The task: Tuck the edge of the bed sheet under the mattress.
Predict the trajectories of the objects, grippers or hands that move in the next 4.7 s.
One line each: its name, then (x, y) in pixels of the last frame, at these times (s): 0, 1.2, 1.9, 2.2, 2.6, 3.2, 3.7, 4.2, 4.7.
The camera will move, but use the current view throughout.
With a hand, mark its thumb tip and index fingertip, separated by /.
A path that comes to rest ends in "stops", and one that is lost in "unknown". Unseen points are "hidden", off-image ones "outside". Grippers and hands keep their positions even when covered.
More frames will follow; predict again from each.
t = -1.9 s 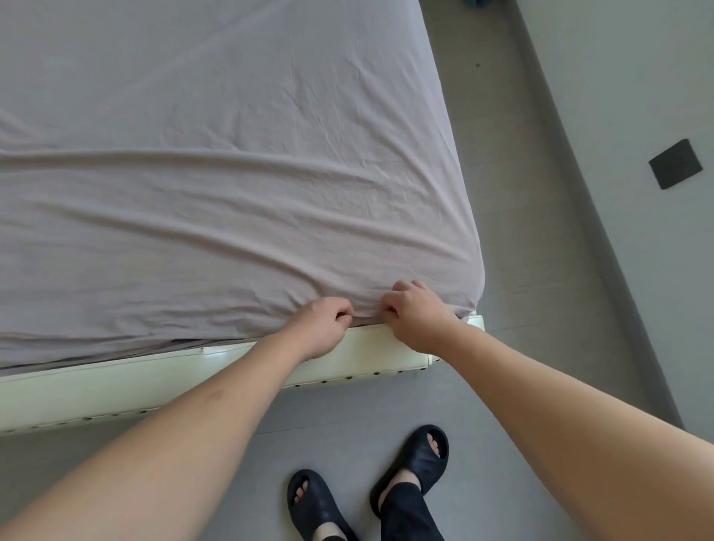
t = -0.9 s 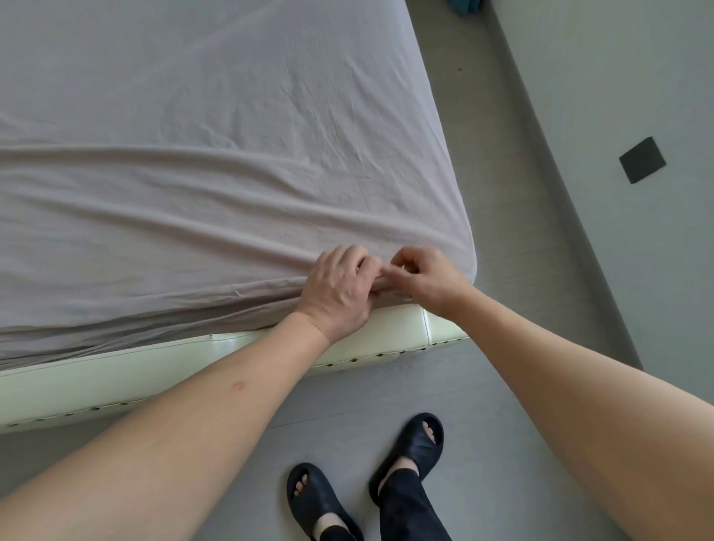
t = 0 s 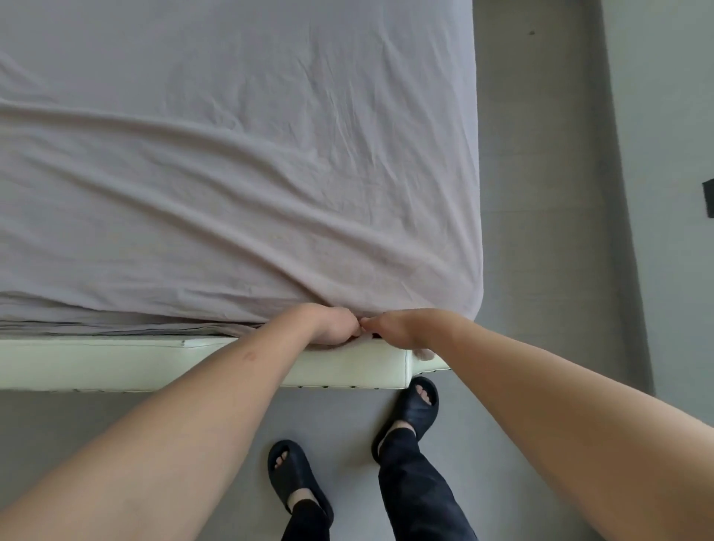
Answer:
grey-beige bed sheet: (240, 162) (238, 174) (286, 192) (296, 196) (311, 200) (311, 198) (215, 176) (134, 182) (105, 154)
left hand: (361, 330)/(354, 342) (356, 330)/(351, 338) (395, 327)/(366, 350) (415, 320)/(387, 321) (421, 324)/(407, 328) (419, 323)/(401, 328) (294, 302)/(294, 311) (196, 323)/(209, 327) (147, 325)/(134, 339)
right hand: (367, 316)/(369, 326) (368, 330)/(371, 341) (419, 339)/(429, 352) (437, 333)/(437, 340) (439, 372)/(423, 352) (434, 357)/(422, 341) (322, 329)/(308, 338) (206, 324)/(206, 318) (195, 316)/(201, 314)

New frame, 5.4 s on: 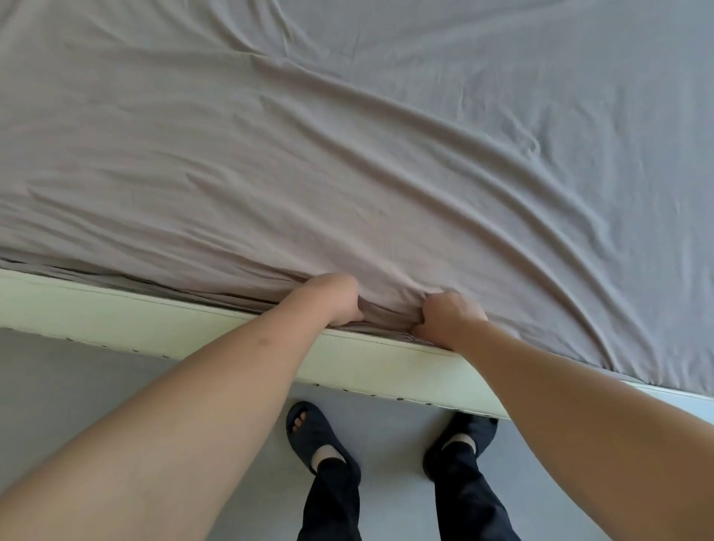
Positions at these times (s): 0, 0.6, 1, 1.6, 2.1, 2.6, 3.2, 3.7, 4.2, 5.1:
grey-beige bed sheet: (368, 167) (396, 184) (396, 190) (406, 183) (416, 179) (408, 191) (430, 201) (416, 192) (460, 193) (489, 189)
left hand: (359, 314)/(343, 317) (377, 322)/(355, 312) (378, 322)/(354, 309) (397, 326)/(380, 335) (397, 329)/(393, 327) (393, 336)/(381, 346) (403, 340)/(392, 345) (391, 326)/(388, 332) (507, 343)/(487, 353) (503, 346)/(499, 343)
right hand: (418, 325)/(428, 318) (412, 322)/(433, 325) (410, 329)/(427, 331) (441, 323)/(431, 329) (413, 324)/(411, 333) (403, 331)/(402, 330) (405, 329)/(403, 334) (455, 320)/(456, 330) (538, 355)/(528, 361) (535, 343)/(537, 356)

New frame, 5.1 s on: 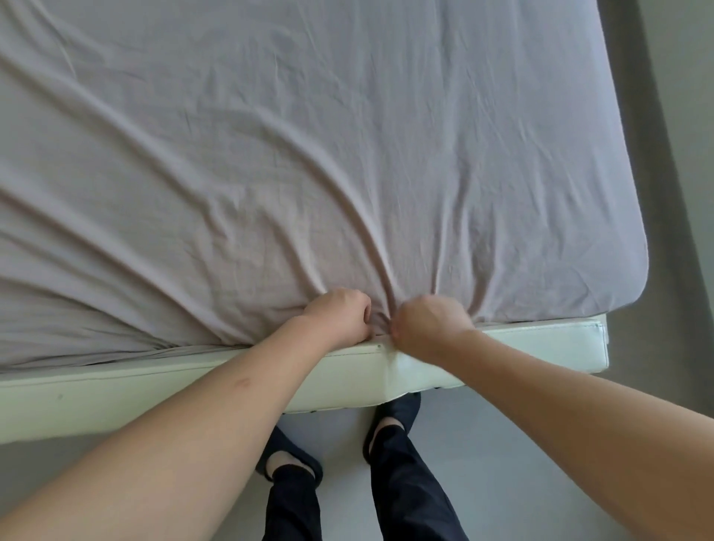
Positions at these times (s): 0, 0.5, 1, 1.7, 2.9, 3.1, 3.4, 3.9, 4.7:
grey-beige bed sheet: (307, 167) (339, 169) (361, 179) (312, 161) outside outside outside outside outside
left hand: (369, 327)/(363, 325) (424, 317)/(433, 260) (419, 326)/(426, 254) (360, 309)/(367, 308) outside outside outside outside outside
right hand: (394, 317)/(403, 328) (458, 324)/(463, 279) (446, 319)/(438, 267) (445, 289)/(429, 272) outside outside outside outside outside

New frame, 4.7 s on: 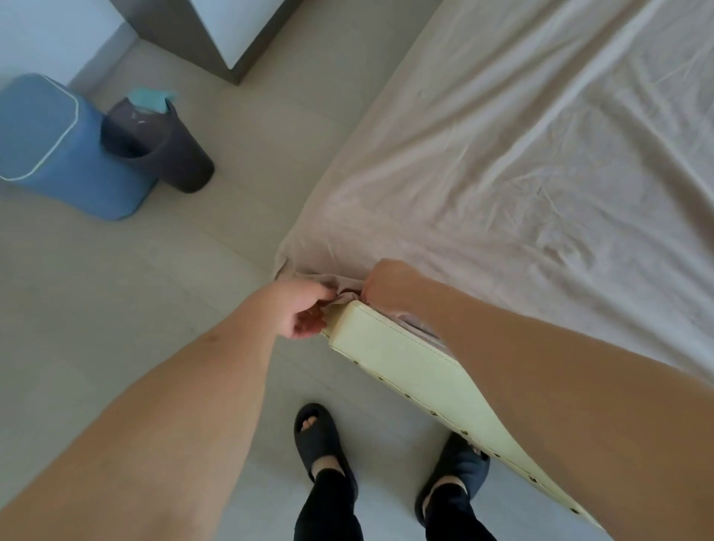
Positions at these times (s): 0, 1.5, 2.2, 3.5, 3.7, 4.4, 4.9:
grey-beige bed sheet: (535, 184) (549, 205) (632, 240) (655, 283) (650, 289) (677, 293) (628, 279)
left hand: (332, 297)/(326, 307) (332, 298)/(329, 308) (518, 375)/(515, 368) (550, 381)/(548, 376) (553, 376)/(549, 373) (545, 405)/(555, 390) (544, 382)/(558, 369)
right hand: (373, 298)/(371, 303) (420, 327)/(441, 321) (569, 410)/(580, 419) (597, 418)/(591, 422) (589, 428)/(585, 430) (598, 420)/(582, 425) (548, 397)/(537, 396)

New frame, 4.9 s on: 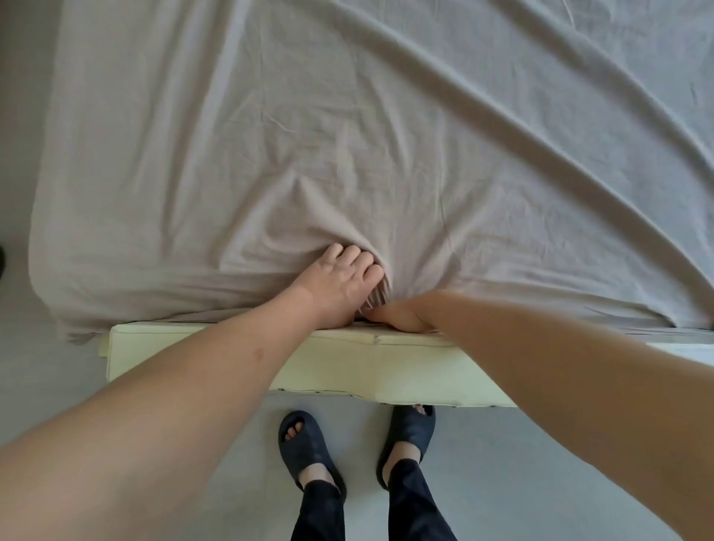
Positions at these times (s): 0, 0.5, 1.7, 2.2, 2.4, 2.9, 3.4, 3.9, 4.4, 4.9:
grey-beige bed sheet: (374, 162) (366, 171) (483, 125) (513, 152) (510, 161) (511, 167) (497, 176) (496, 151) (566, 145) (600, 150)
left hand: (355, 295)/(366, 275) (357, 291)/(383, 235) (486, 321)/(507, 265) (493, 317)/(517, 250) (517, 303)/(514, 247) (509, 291)/(512, 245) (512, 293)/(514, 243) (485, 310)/(533, 258) (565, 306)/(546, 261) (574, 314)/(595, 245)
right hand: (361, 306)/(368, 307) (394, 310)/(396, 318) (560, 319)/(543, 327) (563, 321)/(545, 322) (568, 315)/(563, 326) (540, 320)/(540, 328) (525, 318)/(512, 321) (524, 325)/(514, 322) (654, 328)/(635, 338) (619, 329)/(586, 323)

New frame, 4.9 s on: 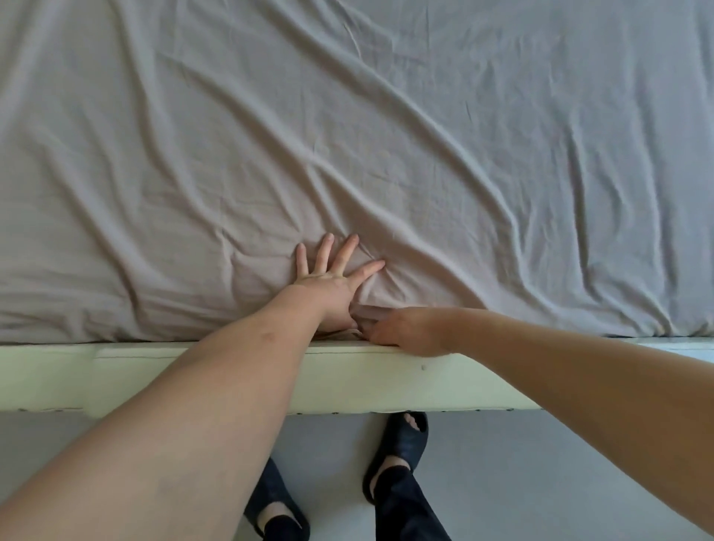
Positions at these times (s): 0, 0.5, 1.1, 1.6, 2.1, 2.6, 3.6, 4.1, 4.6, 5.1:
grey-beige bed sheet: (357, 167) (359, 176) (390, 162) (419, 153) (429, 138) (351, 125) outside outside outside outside
left hand: (363, 324)/(380, 256) (357, 328)/(380, 251) (373, 296)/(383, 286) (440, 305)/(434, 263) (414, 309)/(410, 280) (277, 313)/(276, 319) outside outside outside outside
right hand: (380, 336)/(369, 332) (349, 338)/(346, 327) (479, 331)/(486, 336) (482, 330)/(496, 335) (478, 321)/(476, 332) (338, 307)/(343, 312) outside outside outside outside

